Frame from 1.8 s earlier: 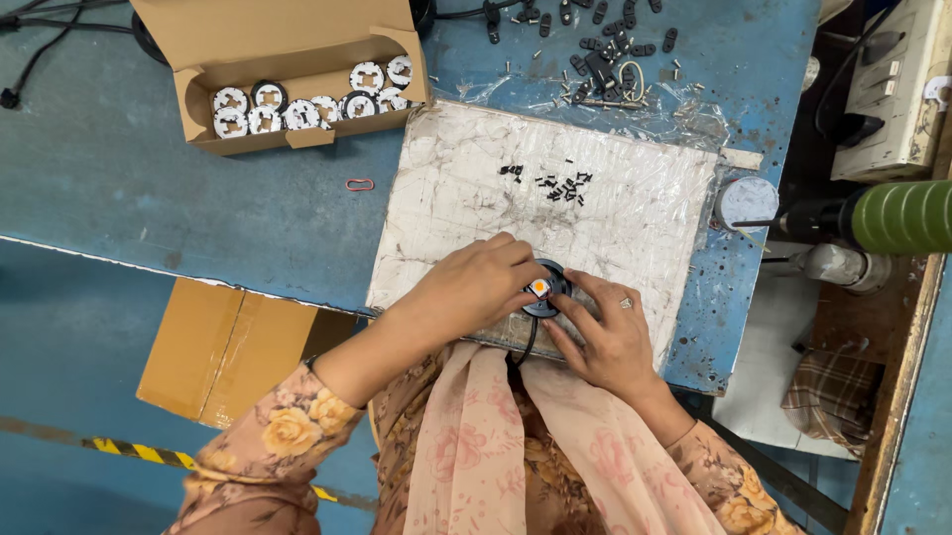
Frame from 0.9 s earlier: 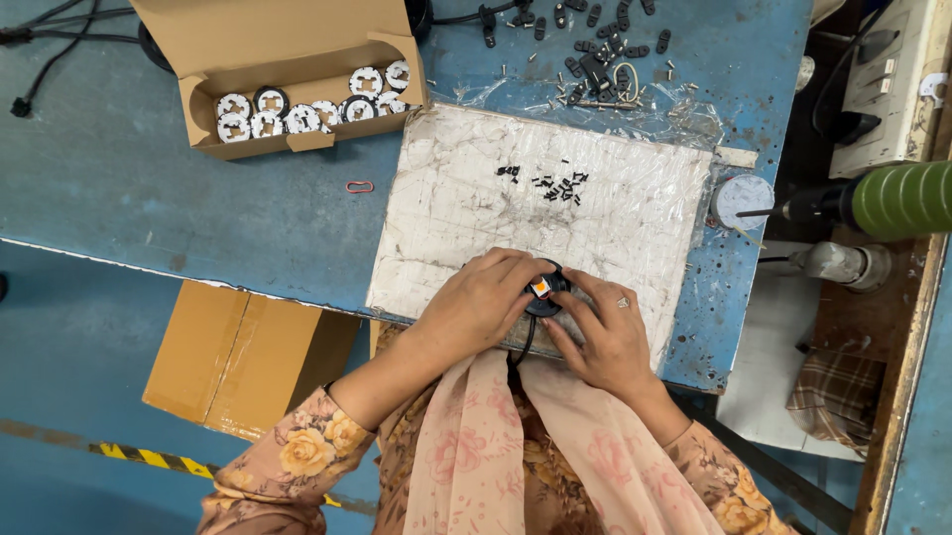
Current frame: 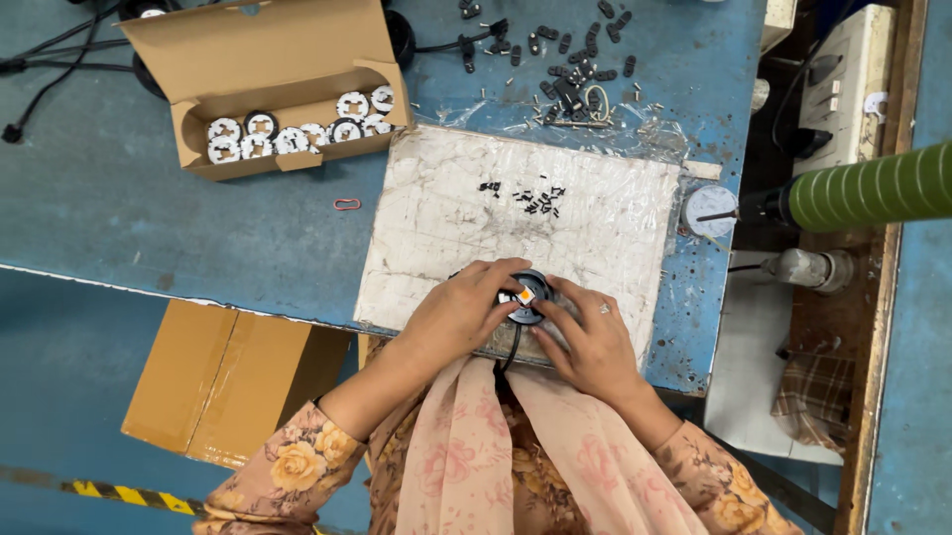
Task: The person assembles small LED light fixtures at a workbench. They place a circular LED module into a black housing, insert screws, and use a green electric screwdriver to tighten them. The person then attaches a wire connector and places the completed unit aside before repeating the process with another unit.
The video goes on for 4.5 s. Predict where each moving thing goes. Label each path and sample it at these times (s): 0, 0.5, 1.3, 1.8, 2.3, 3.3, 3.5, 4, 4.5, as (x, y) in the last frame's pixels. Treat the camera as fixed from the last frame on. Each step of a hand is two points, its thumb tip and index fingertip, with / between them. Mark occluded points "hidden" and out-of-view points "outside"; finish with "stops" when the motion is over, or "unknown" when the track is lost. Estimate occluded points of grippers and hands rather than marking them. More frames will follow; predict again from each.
round white LED holder: (463, 287) (463, 287) (463, 287) (463, 287) (463, 287) (484, 312) (508, 307) stops
left hand: (511, 309)/(518, 264) (534, 223)/(540, 209) outside (692, 46)/outside (442, 311)/(443, 277) (481, 334)/(488, 292) (503, 331)/(515, 296) (508, 325)/(526, 293) (497, 316)/(516, 299)
right hand: (537, 332)/(541, 300) (540, 332)/(556, 286) (554, 333)/(565, 290) (553, 332)/(565, 289) (554, 331)/(564, 292) (541, 328)/(555, 286) stops

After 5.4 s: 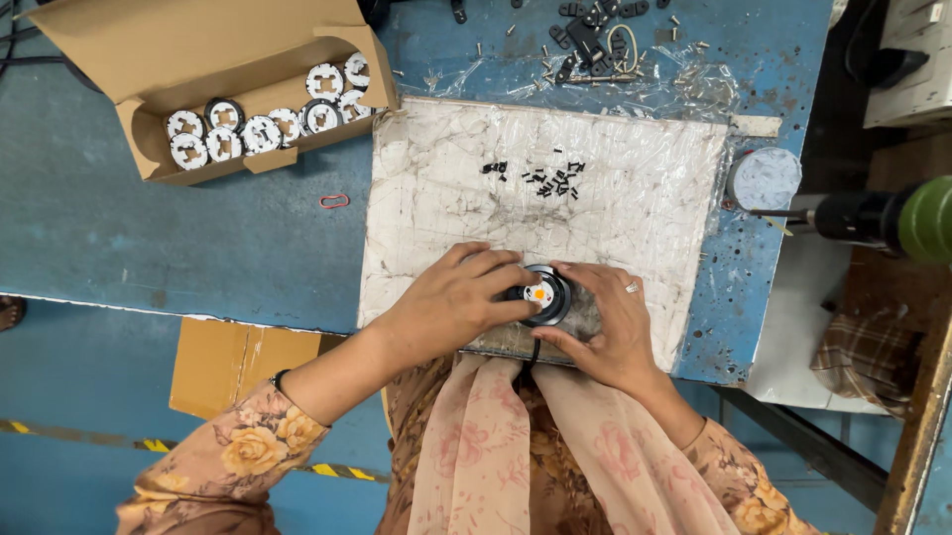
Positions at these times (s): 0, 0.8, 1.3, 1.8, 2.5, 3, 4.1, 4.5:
round black lamp housing with cable: (541, 296) (543, 294) (542, 297) (541, 299) (538, 303) (538, 311) (542, 321) (541, 322)
round white LED holder: (538, 294) (540, 294) (539, 297) (539, 299) (534, 305) (535, 308) (539, 318) (538, 321)
left hand: (505, 314)/(531, 310) (504, 321)/(539, 309) (500, 331)/(535, 317) (493, 329)/(536, 318) (492, 333)/(519, 306) (493, 327)/(527, 315) (505, 361)/(535, 334) (501, 360)/(539, 336)
right hand: (534, 335)/(563, 267) (540, 333)/(551, 296) (541, 336)/(548, 298) (539, 336)/(574, 280) (524, 354)/(572, 264) (550, 345)/(558, 285) (527, 366)/(564, 279) (537, 355)/(555, 291)

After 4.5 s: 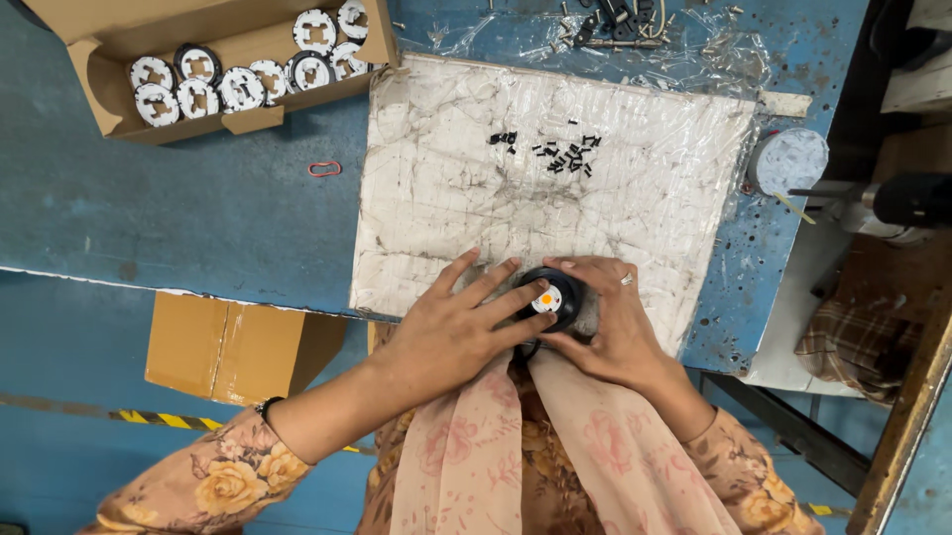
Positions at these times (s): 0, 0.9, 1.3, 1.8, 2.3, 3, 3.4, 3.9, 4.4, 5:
round white LED holder: (546, 299) (546, 300) (544, 302) (543, 299) (545, 307) (550, 318) (543, 317) stops
left hand: (506, 339)/(547, 315) (504, 342)/(536, 323) (506, 340)/(543, 317) (506, 342)/(543, 320) (518, 336)/(541, 304) (528, 314)/(521, 308) (528, 314)/(541, 311) (533, 318)/(542, 303) (536, 316)/(539, 304) (506, 325)/(547, 333)
right hand: (542, 334)/(566, 268) (541, 334)/(568, 270) (543, 336)/(565, 271) (543, 334)/(565, 270) (532, 355)/(609, 249) (554, 357)/(578, 265) (529, 352)/(588, 270) (537, 347)/(580, 279) (536, 344)/(562, 311) (535, 343)/(578, 303)

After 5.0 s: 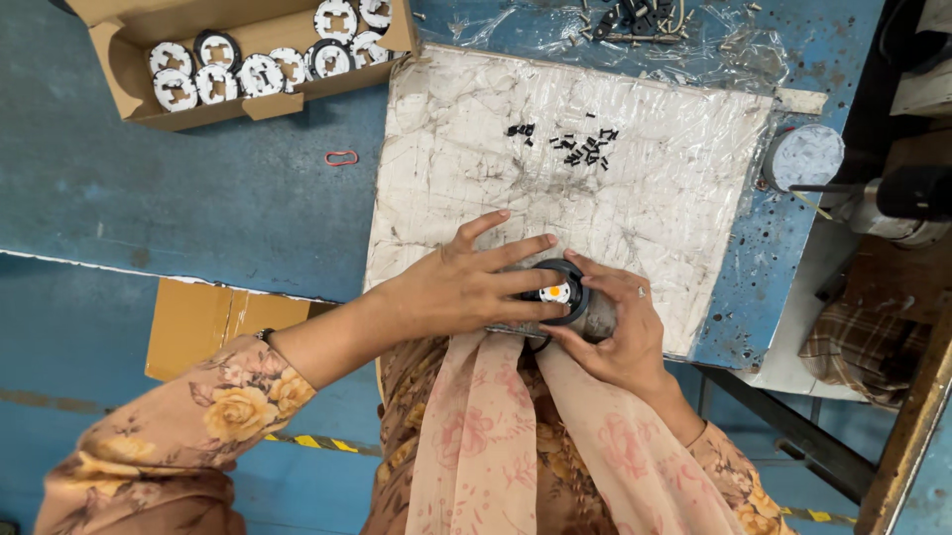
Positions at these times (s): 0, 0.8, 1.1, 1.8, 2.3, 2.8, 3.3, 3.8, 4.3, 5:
left hand: (517, 304)/(559, 311) (519, 315)/(556, 309) (521, 313)/(557, 308) (516, 311)/(557, 306) (521, 318)/(556, 302) (520, 321)/(556, 300) (521, 318)/(558, 298) (514, 312)/(557, 301) (519, 321)/(557, 299) (511, 325)/(559, 307)
right hand: (545, 323)/(590, 281) (549, 320)/(599, 271) (549, 323)/(601, 266) (560, 321)/(591, 259) (557, 319)/(590, 259) (556, 316)/(585, 278) (550, 320)/(591, 278) (553, 320)/(605, 265) (552, 321)/(603, 264) (625, 185)/(622, 169)

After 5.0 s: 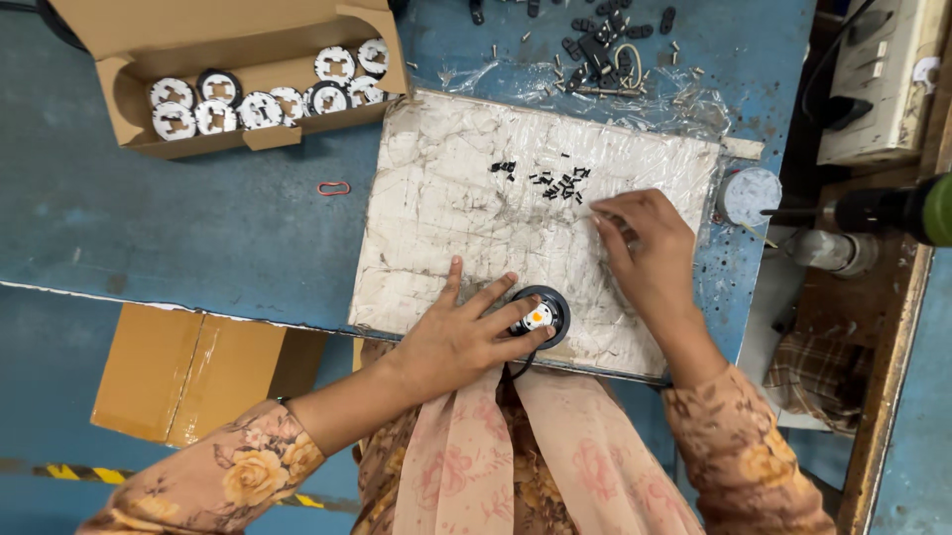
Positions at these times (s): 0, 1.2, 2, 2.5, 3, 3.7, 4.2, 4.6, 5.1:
green electric screwdriver: (925, 210) (925, 210) (925, 210) outside (951, 276) (939, 205) (904, 209) (784, 385) (741, 393)
small black screw: (592, 210) (718, 220) (726, 215) (706, 246) (697, 265) (742, 215) (723, 215) (576, 310) (532, 315)
right hand: (600, 223)/(597, 209) (731, 231)/(738, 223) (733, 219)/(744, 210) (719, 248)/(737, 240) (704, 268)/(728, 253) (879, 307)/outside outside (906, 469)/(883, 432) (867, 468)/(849, 390)

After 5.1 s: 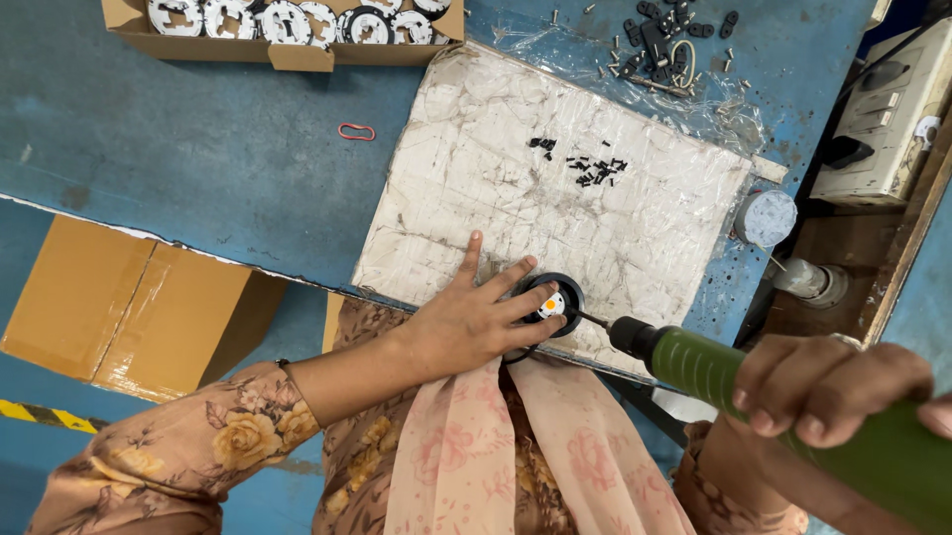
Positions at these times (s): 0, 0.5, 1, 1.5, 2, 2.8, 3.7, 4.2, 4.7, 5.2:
green electric screwdriver: (796, 407) (778, 376) (768, 372) (772, 374) (837, 372) (943, 407) (908, 428) (899, 419) (896, 406) (884, 397)
small black screw: hidden hidden hidden hidden hidden hidden (622, 331) (627, 327) (642, 317) (630, 312)
left hand: (519, 337)/(559, 320) (521, 332)/(559, 320) (522, 329)/(558, 318) (520, 326)/(555, 314) (516, 327)/(563, 312) (547, 156)/(554, 150) (612, 332)/(610, 321) (610, 328)/(604, 291) (560, 340)/(564, 263) (610, 333)/(613, 291)
right hand: (919, 489)/(917, 412) (944, 476)/(841, 338) (885, 446)/(810, 334) (923, 486)/(795, 329) outside/(910, 377) outside outside outside outside outside

